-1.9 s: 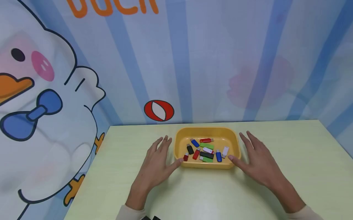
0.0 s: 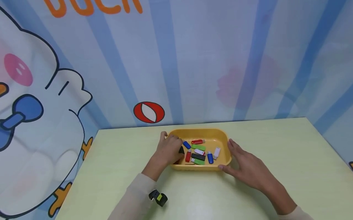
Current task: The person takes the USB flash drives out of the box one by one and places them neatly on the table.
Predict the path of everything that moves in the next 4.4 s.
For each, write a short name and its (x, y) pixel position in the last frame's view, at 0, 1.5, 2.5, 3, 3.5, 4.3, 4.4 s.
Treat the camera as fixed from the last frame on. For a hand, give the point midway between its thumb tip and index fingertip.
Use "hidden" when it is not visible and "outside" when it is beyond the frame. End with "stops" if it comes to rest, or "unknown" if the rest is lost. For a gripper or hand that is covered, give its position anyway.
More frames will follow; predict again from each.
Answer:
black USB flash drive: (181, 150) (176, 161) (173, 172) (172, 178) (169, 183) (174, 190) (173, 190)
left hand: (182, 148) (177, 159) (175, 169) (174, 175) (173, 178) (176, 185) (175, 184)

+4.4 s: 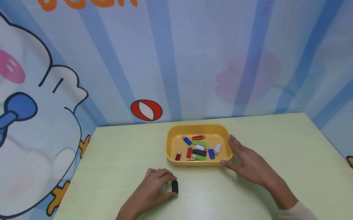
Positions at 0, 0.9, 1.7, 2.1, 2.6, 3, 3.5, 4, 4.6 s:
left hand: (177, 181) (176, 180) (176, 180) (175, 177) (170, 162) (175, 153) (178, 149) (184, 147) (190, 148)

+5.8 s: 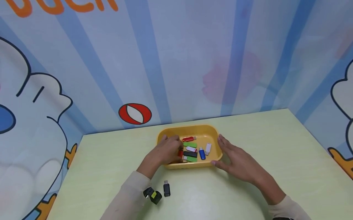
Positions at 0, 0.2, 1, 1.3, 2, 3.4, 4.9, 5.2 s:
bright red USB flash drive: (181, 153) (181, 152) (178, 150) (179, 152) (179, 159) (178, 178) (178, 186) (177, 187)
left hand: (183, 152) (183, 152) (180, 149) (181, 150) (180, 157) (180, 175) (179, 182) (179, 183)

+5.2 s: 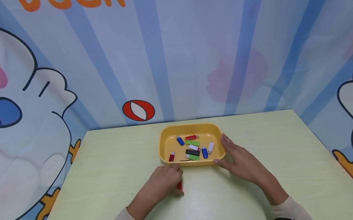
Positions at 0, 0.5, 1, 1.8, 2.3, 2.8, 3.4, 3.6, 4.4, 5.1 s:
left hand: (181, 181) (180, 182) (181, 182) (180, 182) (181, 181) (181, 173) (180, 163) (178, 158) (175, 152) (174, 152)

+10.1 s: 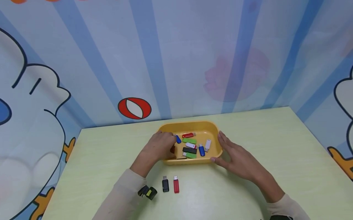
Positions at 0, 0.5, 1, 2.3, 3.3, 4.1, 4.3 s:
dark red USB flash drive: (173, 149) (171, 149) (171, 149) (177, 157) (181, 167) (183, 177) (183, 178)
left hand: (175, 149) (174, 148) (175, 146) (180, 154) (184, 165) (184, 174) (184, 175)

